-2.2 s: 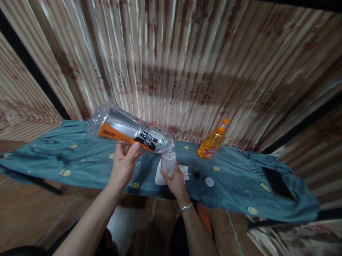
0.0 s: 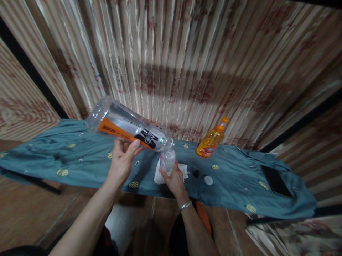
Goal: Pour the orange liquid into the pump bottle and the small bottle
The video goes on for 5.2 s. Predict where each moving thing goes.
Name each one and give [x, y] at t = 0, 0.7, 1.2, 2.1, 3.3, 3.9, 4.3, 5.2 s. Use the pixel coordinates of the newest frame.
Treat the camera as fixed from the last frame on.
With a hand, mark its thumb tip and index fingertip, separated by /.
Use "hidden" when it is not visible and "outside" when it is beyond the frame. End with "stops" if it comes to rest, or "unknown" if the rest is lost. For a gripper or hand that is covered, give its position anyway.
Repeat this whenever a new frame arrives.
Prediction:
large clear bottle with orange and silver label: [128, 126] [129, 126] [129, 125] [130, 125] [131, 124] [131, 123] [132, 122] [133, 121]
left hand: [138, 140]/[131, 135] [139, 140]/[132, 134] [140, 141]/[133, 134] [141, 140]/[134, 133] [143, 140]/[136, 134] [143, 140]/[135, 134] [145, 139]/[136, 133] [147, 139]/[139, 130]

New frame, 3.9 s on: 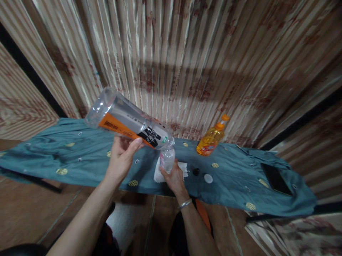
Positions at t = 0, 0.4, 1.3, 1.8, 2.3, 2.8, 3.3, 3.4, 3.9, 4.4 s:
large clear bottle with orange and silver label: [129, 122] [131, 120] [132, 119] [133, 119] [133, 119] [134, 119] [129, 123] [129, 126] [130, 137] [138, 145]
left hand: [142, 139]/[133, 132] [143, 138]/[134, 132] [145, 137]/[137, 128] [145, 137]/[138, 129] [146, 137]/[138, 130] [146, 137]/[138, 130] [140, 137]/[131, 132] [137, 138]/[130, 134] [132, 141]/[132, 144] [131, 150]/[138, 149]

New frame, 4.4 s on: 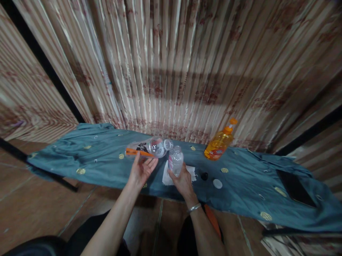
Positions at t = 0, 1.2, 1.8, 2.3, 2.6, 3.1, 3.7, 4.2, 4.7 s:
large clear bottle with orange and silver label: [148, 148] [142, 142] stops
black bottle cap: [204, 176] [204, 176] [204, 176] [204, 176] [203, 175] [200, 174] [180, 146] stops
left hand: [141, 152]/[148, 152] [149, 152]/[140, 145] [144, 161]/[125, 152] [170, 171]/[157, 155] [176, 172]/[162, 152] [181, 171]/[171, 152] [182, 172]/[174, 154] stops
right hand: [170, 169]/[178, 162] [170, 169]/[178, 164] [170, 170]/[178, 161] [174, 179]/[184, 160] [198, 175]/[200, 162] [202, 176]/[199, 172] [183, 150]/[176, 148] [183, 152]/[179, 152] [180, 154]/[178, 149]

